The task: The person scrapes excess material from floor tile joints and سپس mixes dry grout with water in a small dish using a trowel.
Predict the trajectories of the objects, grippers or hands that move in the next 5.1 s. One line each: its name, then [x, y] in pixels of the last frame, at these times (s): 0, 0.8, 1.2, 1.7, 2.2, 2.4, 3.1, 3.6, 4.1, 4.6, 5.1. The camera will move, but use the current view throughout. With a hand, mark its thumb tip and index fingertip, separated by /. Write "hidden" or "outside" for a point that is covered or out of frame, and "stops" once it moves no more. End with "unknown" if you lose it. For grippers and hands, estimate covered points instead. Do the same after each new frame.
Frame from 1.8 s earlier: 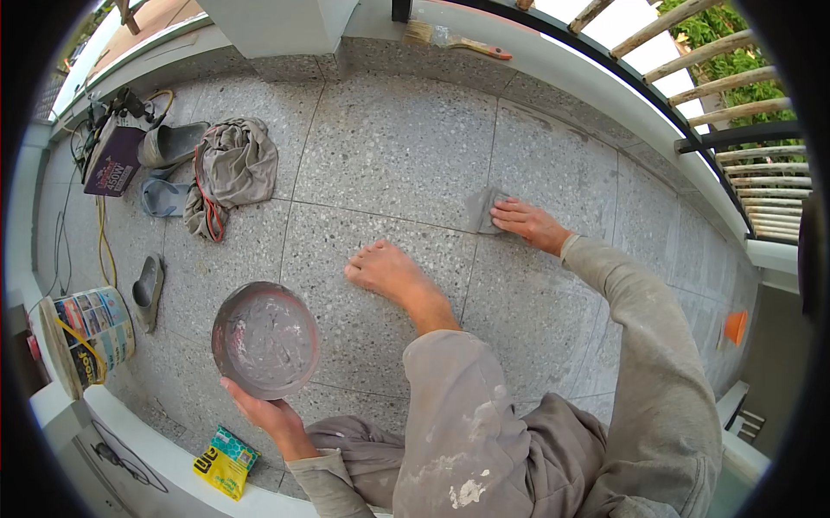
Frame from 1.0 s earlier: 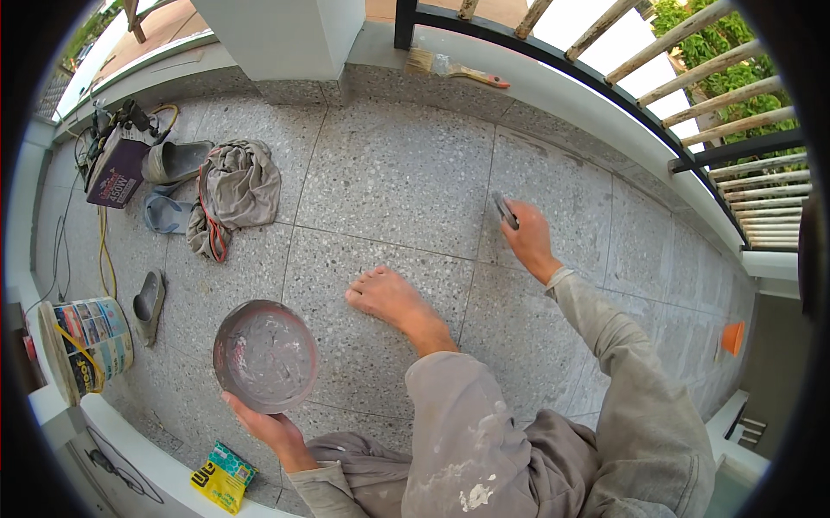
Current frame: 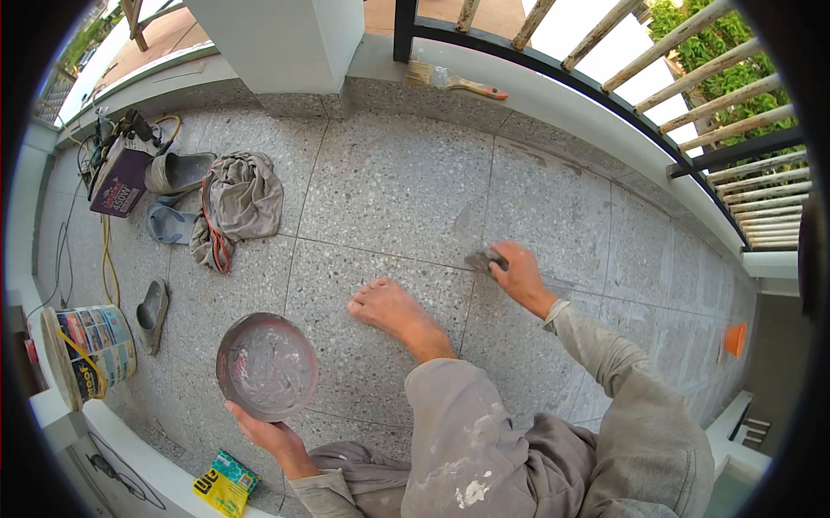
round grout dish: [271, 368] [267, 378] [261, 369] [268, 372] [271, 368] [268, 363] [257, 385] [257, 391] [250, 389] [230, 404] [301, 392]
small grey grout scraper: [493, 258] [487, 148] [501, 244] [476, 171] [489, 173] [482, 283] [470, 262] [526, 287] [511, 296] [517, 285] [541, 266]
right hand: [494, 264]/[490, 245] [506, 157]/[495, 143] [503, 252]/[498, 232] [490, 178]/[480, 168] [514, 176]/[496, 165] [504, 285]/[487, 273] [497, 269]/[480, 254] [533, 293]/[525, 275] [515, 303]/[515, 285] [528, 293]/[524, 277] [549, 283]/[544, 265]

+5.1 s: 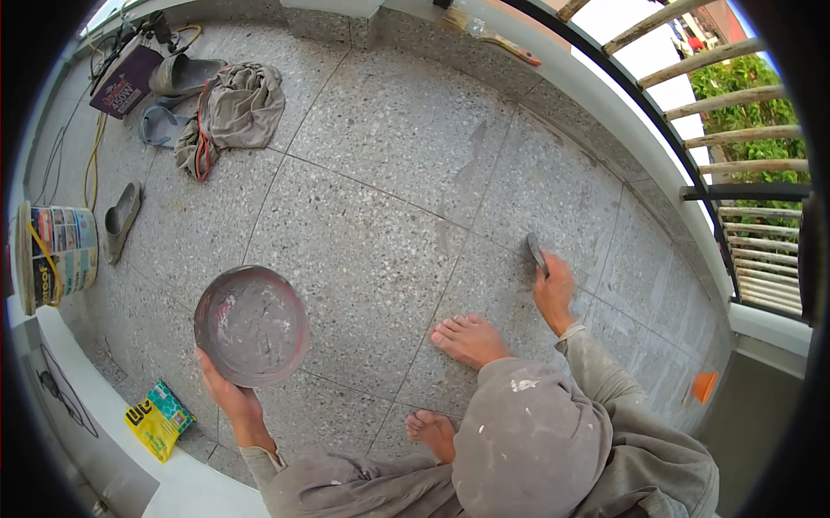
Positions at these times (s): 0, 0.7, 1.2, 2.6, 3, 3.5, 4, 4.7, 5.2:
round grout dish: [252, 326] [327, 418] [311, 370] [317, 390] [312, 381] [305, 399] [310, 399] [306, 388] [299, 407]
small grey grout scraper: [537, 253] [467, 280] [437, 311] [395, 366] [461, 330] [446, 313] [448, 348] [427, 371] [437, 371]
left hand: [191, 352]/[204, 334] [285, 458]/[293, 434] [272, 412]/[269, 386] [301, 399]/[286, 372] [276, 405]/[267, 380] [270, 436]/[261, 412] [274, 432]/[267, 412] [272, 426]/[267, 405] [274, 445]/[268, 425]
right hand: [541, 272]/[541, 252] [494, 280]/[469, 278] [463, 311]/[435, 299] [411, 356]/[384, 356] [477, 331]/[452, 330] [466, 309]/[440, 312] [471, 340]/[442, 343] [456, 364]/[424, 362] [461, 367]/[428, 368]

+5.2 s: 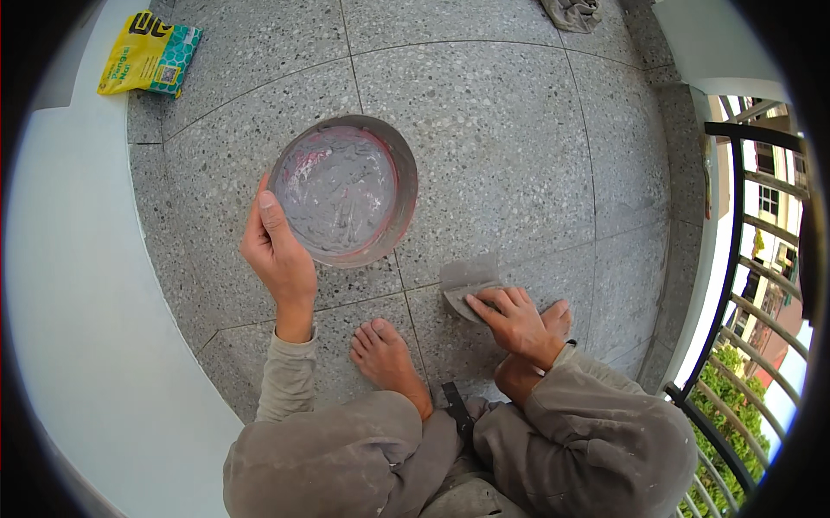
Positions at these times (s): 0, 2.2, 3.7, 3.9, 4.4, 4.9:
round grout dish: [342, 190] [328, 188] [300, 246] [302, 260] stops
small grey grout scraper: [469, 302] [585, 221] [595, 167] [585, 172] [578, 137] [576, 96]
left hand: [266, 195]/[274, 173] [256, 190]/[275, 176] [235, 266]/[245, 250] [229, 294]/[244, 276] [227, 309]/[238, 289] [228, 304]/[242, 283]
right hand: [490, 319]/[469, 291] [587, 248]/[590, 221] [614, 174]/[607, 176] [601, 180]/[594, 178] [595, 149]/[588, 142] [603, 108]/[585, 88]

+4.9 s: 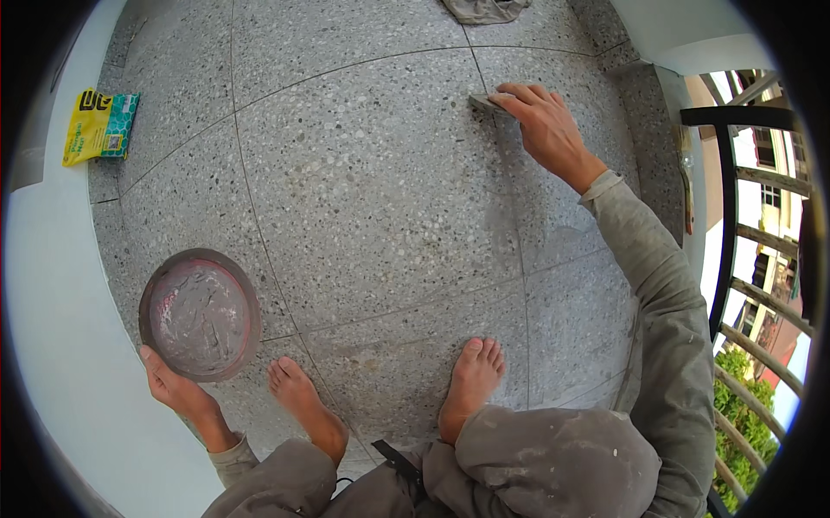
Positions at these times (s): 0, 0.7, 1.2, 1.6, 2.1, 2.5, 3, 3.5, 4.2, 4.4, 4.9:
round grout dish: [200, 315] [203, 306] [204, 306] [198, 312] [208, 294] [204, 297] [200, 304] [200, 304] [199, 310] [209, 306] [203, 301]
small grey grout scraper: [489, 104] [529, 274] [518, 97] [496, 158] [472, 72] [522, 195] [486, 98] [444, 97] [468, 36] [467, 61] [523, 251]
left hand: [142, 347]/[158, 328] [144, 337]/[162, 319] [144, 337]/[164, 321] [143, 341]/[163, 326] [148, 317]/[170, 305] [144, 323]/[166, 309] [143, 334]/[165, 320] [141, 332]/[164, 319] [141, 336]/[164, 325] [152, 330]/[173, 319] [139, 333]/[161, 319]
right hand: [526, 112]/[499, 91] [557, 284]/[533, 264] [543, 119]/[524, 86] [518, 174]/[503, 147] [493, 87]/[474, 65] [537, 210]/[519, 182] [513, 106]/[488, 81] [479, 107]/[456, 79] [503, 41]/[478, 23] [500, 65]/[475, 51] [549, 266]/[528, 248]

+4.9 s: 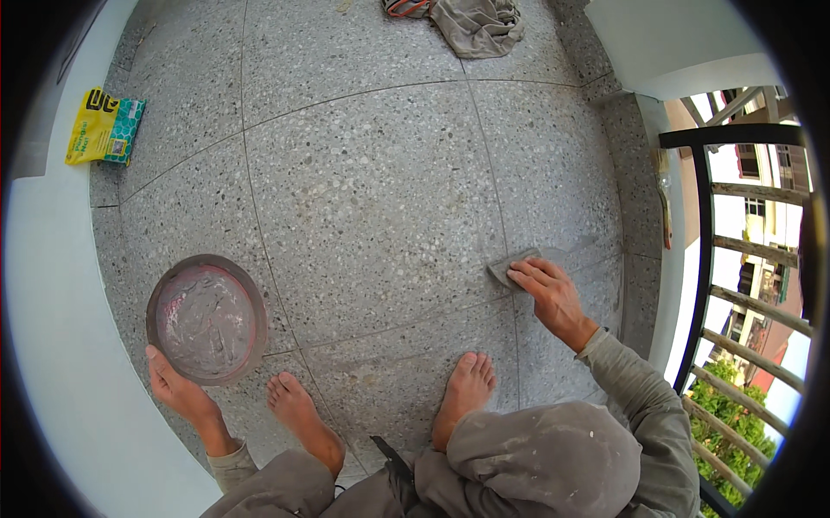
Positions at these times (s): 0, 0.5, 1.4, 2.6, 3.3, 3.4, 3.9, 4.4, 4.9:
round grout dish: [207, 319] [185, 397] [212, 464] [228, 482] [219, 458] [220, 456] [218, 455] [223, 472] [229, 473]
small grey grout scraper: [511, 269] [396, 326] [318, 361] [349, 394] [346, 402] [356, 350] [339, 392] [359, 395] [349, 416]
left hand: [144, 350]/[164, 336] [151, 441]/[159, 417] [202, 504]/[202, 480] [220, 517]/[222, 496] [213, 504]/[205, 479] [213, 503]/[204, 478] [211, 501]/[206, 478] [215, 509]/[214, 489] [218, 505]/[233, 492]
right hand: [535, 282]/[516, 267] [419, 324]/[402, 304] [348, 364]/[322, 371] [368, 381]/[339, 388] [369, 388]/[340, 393] [381, 350]/[346, 351] [363, 382]/[335, 391] [380, 400]/[359, 406] [370, 413]/[347, 419]

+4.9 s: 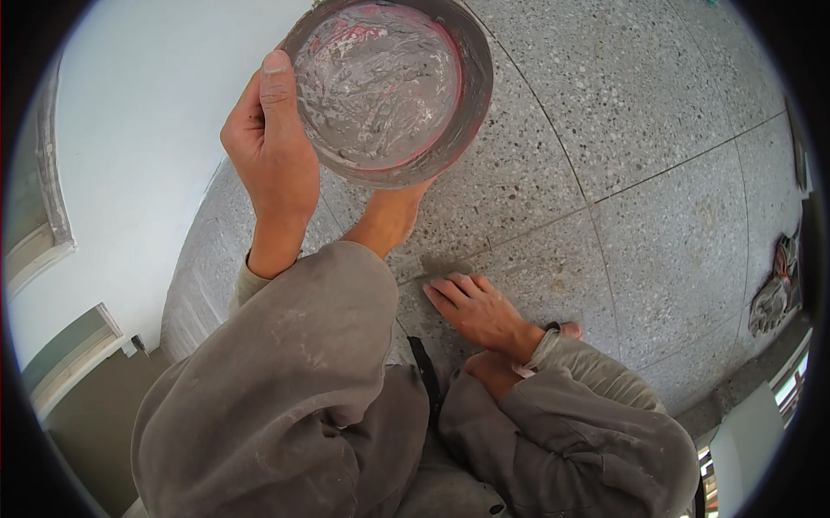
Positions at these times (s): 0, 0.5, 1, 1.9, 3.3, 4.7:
round grout dish: [384, 88] [385, 93] [390, 76] [386, 77] [474, 74] [554, 113]
small grey grout scraper: [433, 284] [529, 243] [433, 294] [424, 288] [637, 184] [613, 171]
left hand: [270, 54]/[304, 99] [270, 53]/[308, 92] [267, 44]/[301, 92] [272, 42]/[304, 88] [341, 7]/[380, 24] [497, 33]/[504, 46]
right hand: [449, 311]/[429, 282] [536, 270]/[530, 233] [447, 308]/[427, 284] [440, 311]/[428, 285] [646, 207]/[632, 184] [616, 215]/[638, 169]

